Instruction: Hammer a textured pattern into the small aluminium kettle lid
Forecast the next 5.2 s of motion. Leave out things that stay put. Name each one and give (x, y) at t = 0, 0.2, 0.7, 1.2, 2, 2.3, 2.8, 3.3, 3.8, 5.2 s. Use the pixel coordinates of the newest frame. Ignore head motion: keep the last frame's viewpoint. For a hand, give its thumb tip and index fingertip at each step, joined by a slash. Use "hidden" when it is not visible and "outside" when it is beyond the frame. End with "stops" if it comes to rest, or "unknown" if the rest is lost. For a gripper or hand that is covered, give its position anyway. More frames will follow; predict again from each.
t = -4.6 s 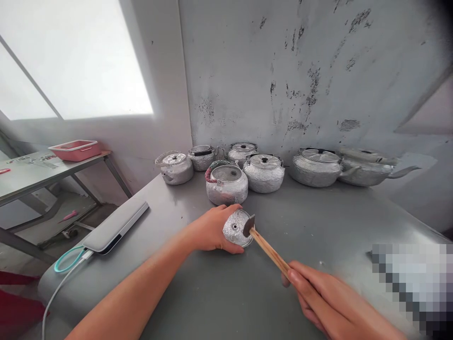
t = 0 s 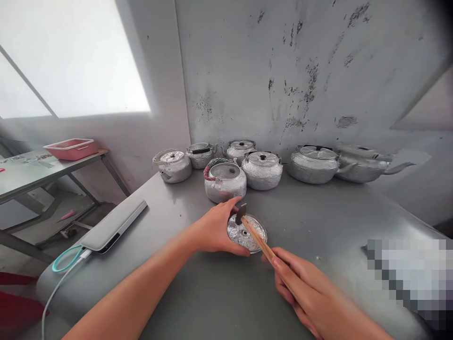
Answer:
small round aluminium kettle lid: (247, 233) (245, 233) (245, 234) (244, 235) (238, 215) (254, 223) (265, 236) (274, 251) (252, 237) (246, 232)
wooden-handled hammer: (269, 255) (272, 253) (281, 251) (298, 248) (296, 238) (308, 250) (317, 257) (322, 259) (313, 253) (278, 255)
left hand: (250, 258)/(243, 199) (250, 258)/(241, 198) (241, 258)/(248, 204) (244, 262)/(251, 204) (240, 235)/(251, 194) (258, 245)/(270, 199) (279, 273)/(281, 212) (263, 242)/(276, 218) (243, 226)/(246, 220) (253, 254)/(247, 213)
right hand: (271, 257)/(278, 281) (271, 254)/(273, 273) (279, 252)/(283, 275) (282, 251)/(279, 251) (290, 238)/(300, 265) (280, 243)/(287, 250) (281, 244)/(290, 244) (289, 244)/(296, 238) (290, 237)/(291, 248) (280, 256)/(289, 284)

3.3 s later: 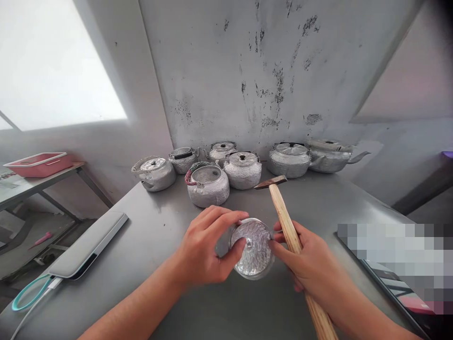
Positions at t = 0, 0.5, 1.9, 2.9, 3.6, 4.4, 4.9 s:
small round aluminium kettle lid: (252, 248) (235, 237) (228, 232) (227, 232) (224, 230) stops
wooden-handled hammer: (296, 249) (288, 245) (258, 251) (261, 250) (262, 248) (259, 248) (261, 244)
left hand: (240, 241)/(249, 217) (225, 227)/(229, 221) (235, 253)/(229, 214) (237, 255)/(230, 209) (234, 249)/(226, 209) (233, 249)/(222, 205) (234, 248)/(221, 205)
right hand: (267, 239)/(274, 232) (267, 232)/(269, 243) (259, 253)/(269, 279) (263, 251)/(276, 279) (262, 247)/(271, 271) (262, 252)/(277, 280) (261, 245)/(271, 269)

